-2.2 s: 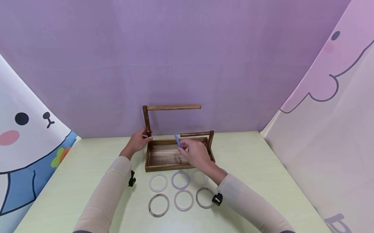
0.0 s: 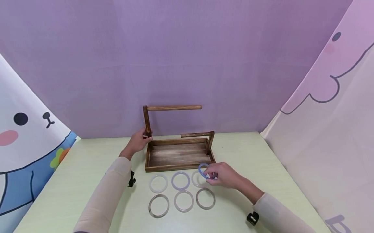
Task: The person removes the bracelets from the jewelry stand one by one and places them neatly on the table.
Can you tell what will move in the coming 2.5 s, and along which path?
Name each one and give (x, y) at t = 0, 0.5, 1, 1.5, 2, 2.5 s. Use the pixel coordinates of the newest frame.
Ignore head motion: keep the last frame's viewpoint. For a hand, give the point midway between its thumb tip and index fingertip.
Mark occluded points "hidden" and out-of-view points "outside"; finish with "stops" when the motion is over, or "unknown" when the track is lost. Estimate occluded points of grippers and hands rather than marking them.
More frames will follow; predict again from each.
blue bangle bracelet: (205, 171) (213, 178) (217, 188) (222, 194) (225, 195) (225, 195)
right hand: (205, 179) (213, 188) (219, 198) (224, 203) (227, 207) (228, 208)

